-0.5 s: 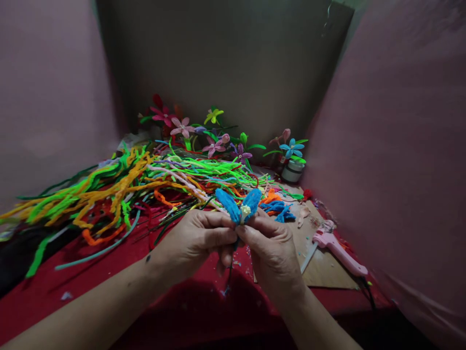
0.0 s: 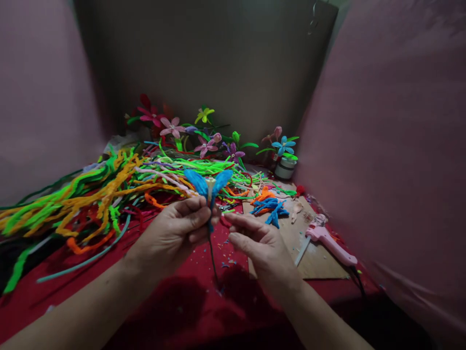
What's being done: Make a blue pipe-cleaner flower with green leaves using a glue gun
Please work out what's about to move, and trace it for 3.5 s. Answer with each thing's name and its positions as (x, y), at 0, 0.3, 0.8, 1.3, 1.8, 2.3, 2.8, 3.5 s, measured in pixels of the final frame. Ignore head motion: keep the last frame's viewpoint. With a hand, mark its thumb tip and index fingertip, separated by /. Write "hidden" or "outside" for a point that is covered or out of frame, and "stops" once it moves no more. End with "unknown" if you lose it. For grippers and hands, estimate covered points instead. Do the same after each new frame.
blue pipe-cleaner flower on a stem: (209, 194) (210, 196) (211, 195) (206, 192) (224, 204) (223, 204) (222, 206) (212, 194)
pink hot glue gun: (327, 240) (327, 240) (327, 240) (327, 240) (327, 240) (327, 240) (323, 234) (327, 220)
blue pipe-cleaner petal: hidden (276, 215) (288, 190) (250, 198) (246, 202) (244, 205) (242, 206) (232, 193)
left hand: (220, 217)/(212, 216) (214, 207)/(210, 206) (212, 208)/(210, 202) (210, 204)/(207, 197) (230, 220)/(231, 210) (227, 221)/(225, 211) (222, 224)/(221, 209) (213, 208)/(208, 202)
right hand: (229, 232)/(227, 211) (285, 209)/(275, 207) (274, 198)/(269, 194) (242, 210)/(240, 208) (234, 217)/(231, 212) (234, 220)/(230, 215) (329, 237)/(327, 224) (318, 228)/(306, 214)

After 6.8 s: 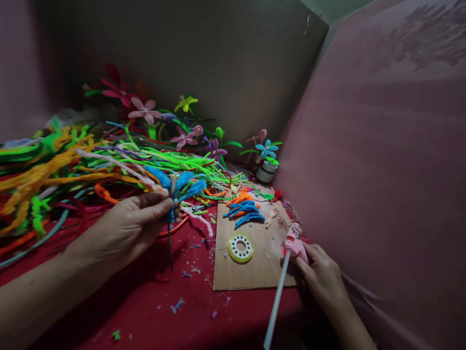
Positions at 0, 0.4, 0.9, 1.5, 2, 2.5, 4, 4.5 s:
blue pipe-cleaner flower on a stem: (173, 190) (178, 194) (184, 207) (187, 206) (188, 208) (186, 208) (185, 222) (187, 222)
blue pipe-cleaner petal: (194, 190) (202, 194) (211, 211) (211, 212) (210, 205) (208, 208) (208, 213) (207, 210)
left hand: (172, 202)/(166, 195) (176, 209)/(169, 202) (188, 226)/(185, 220) (187, 222)/(189, 227) (188, 224)/(189, 228) (189, 225)/(190, 231) (180, 251)/(189, 235) (185, 254)/(196, 233)
right hand: (295, 251)/(292, 245) (280, 240)/(277, 239) (192, 226)/(191, 234) (194, 227)/(189, 224) (195, 223)/(186, 224) (191, 224)/(186, 226) (183, 243)/(189, 240) (185, 243)/(190, 244)

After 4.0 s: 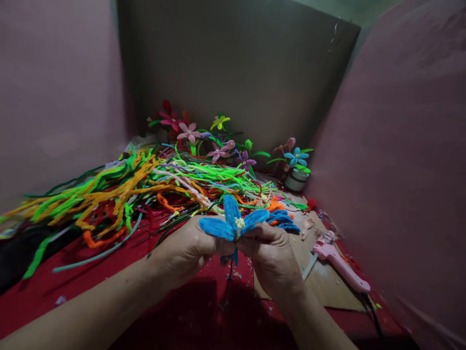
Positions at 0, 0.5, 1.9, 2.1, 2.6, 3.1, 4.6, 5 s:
blue pipe-cleaner flower on a stem: (235, 226) (237, 226) (225, 202) (225, 202) (226, 203) (233, 214) (234, 212) (232, 209)
blue pipe-cleaner petal: (254, 219) (253, 216) (238, 195) (238, 194) (238, 196) (248, 208) stops
blue pipe-cleaner petal: hidden hidden (280, 214) (280, 215) (296, 219) (281, 220) (258, 218) (256, 215)
left hand: (233, 251)/(239, 238) (237, 253)/(245, 236) (229, 219)/(224, 216) (230, 220)/(224, 217) (231, 218)/(228, 220) (239, 231)/(240, 226) (238, 234)/(234, 230) (238, 228)/(232, 227)
right hand: (235, 244)/(240, 241) (238, 244)/(242, 245) (293, 225)/(284, 225) (296, 224)/(286, 220) (298, 216)/(296, 214) (282, 225)/(291, 206) (332, 256)/(330, 240) (340, 261)/(337, 247)

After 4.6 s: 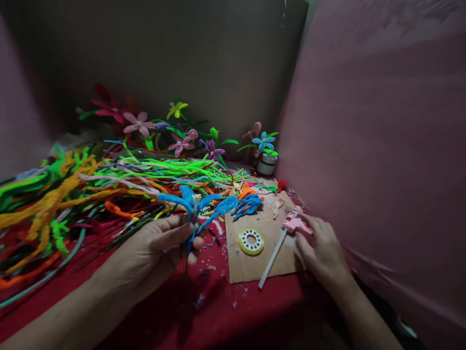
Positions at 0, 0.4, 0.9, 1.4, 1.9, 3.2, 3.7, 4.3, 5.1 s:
pink hot glue gun: (299, 227) (301, 224) (290, 231) (259, 247) (255, 246) (258, 242) (267, 254) (297, 231) (303, 235)
blue pipe-cleaner petal: (221, 209) (221, 206) (215, 203) (216, 204) (216, 203) (216, 203) (214, 201) (216, 201) (218, 207)
left hand: (197, 231)/(195, 227) (199, 224)/(194, 224) (196, 222)/(193, 221) (197, 223)/(193, 222) (198, 224)/(195, 222) (199, 222)/(196, 221) (198, 223)/(194, 222) (199, 224)/(191, 219) (200, 232)/(207, 228)

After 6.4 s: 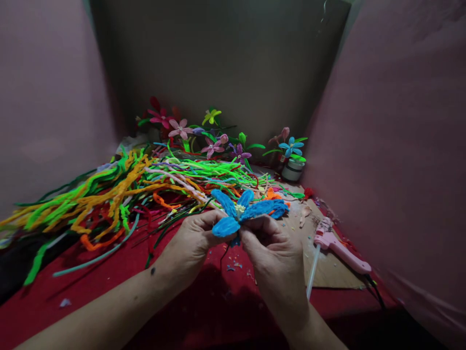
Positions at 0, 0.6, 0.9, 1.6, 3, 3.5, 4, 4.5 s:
blue pipe-cleaner flower on a stem: (237, 214) (236, 216) (234, 215) (225, 199) (226, 201) (225, 200) (227, 202) (238, 213)
blue pipe-cleaner petal: (245, 199) (245, 200) (245, 201) (235, 189) (236, 193) (235, 193) (238, 194) (250, 206)
blue pipe-cleaner petal: (257, 210) (257, 212) (255, 212) (245, 194) (245, 197) (244, 194) (247, 198) hidden
blue pipe-cleaner petal: hidden hidden hidden hidden (283, 202) (282, 202) (275, 210) (260, 213)
left hand: (236, 230)/(233, 235) (234, 230)/(228, 239) (240, 232)/(244, 226) (230, 220)/(227, 221) (229, 220)/(220, 215) (231, 218)/(221, 215) (232, 219)/(232, 216) (242, 234)/(245, 231)
right hand: (242, 228)/(239, 235) (238, 233)/(238, 232) (238, 232)/(242, 228) (267, 216)/(264, 212) (291, 200)/(297, 194) (285, 207)/(293, 185) (280, 216)/(284, 193) (255, 225)/(264, 214)

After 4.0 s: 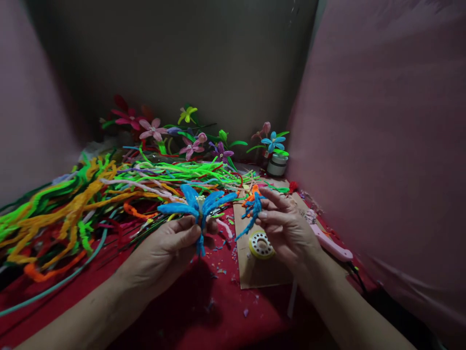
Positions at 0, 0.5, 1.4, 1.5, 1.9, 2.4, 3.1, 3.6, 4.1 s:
blue pipe-cleaner flower on a stem: (199, 208) (212, 219) (203, 212) (202, 209) (204, 206) (207, 206) stops
pink hot glue gun: (325, 239) (325, 239) (316, 230) (327, 228) (314, 271) (282, 262) (278, 256) (286, 255) (281, 252)
blue pipe-cleaner petal: (213, 198) (226, 210) hidden hidden hidden hidden hidden hidden hidden
blue pipe-cleaner petal: (254, 211) (237, 216) (226, 220) (226, 218) (225, 220) stops
left hand: (205, 227)/(207, 222) (216, 243)/(221, 238) (205, 230)/(204, 237) (205, 227)/(204, 234) (206, 223)/(203, 229) (206, 224)/(208, 225) (209, 225)/(212, 225) stops
right hand: (259, 216)/(262, 192) (231, 230)/(241, 217) (321, 236)/(319, 225) (327, 239)/(326, 225) (327, 283)/(292, 269) (274, 272)/(262, 254) (246, 234)/(241, 236) (246, 232)/(250, 243) (248, 232)/(251, 248)

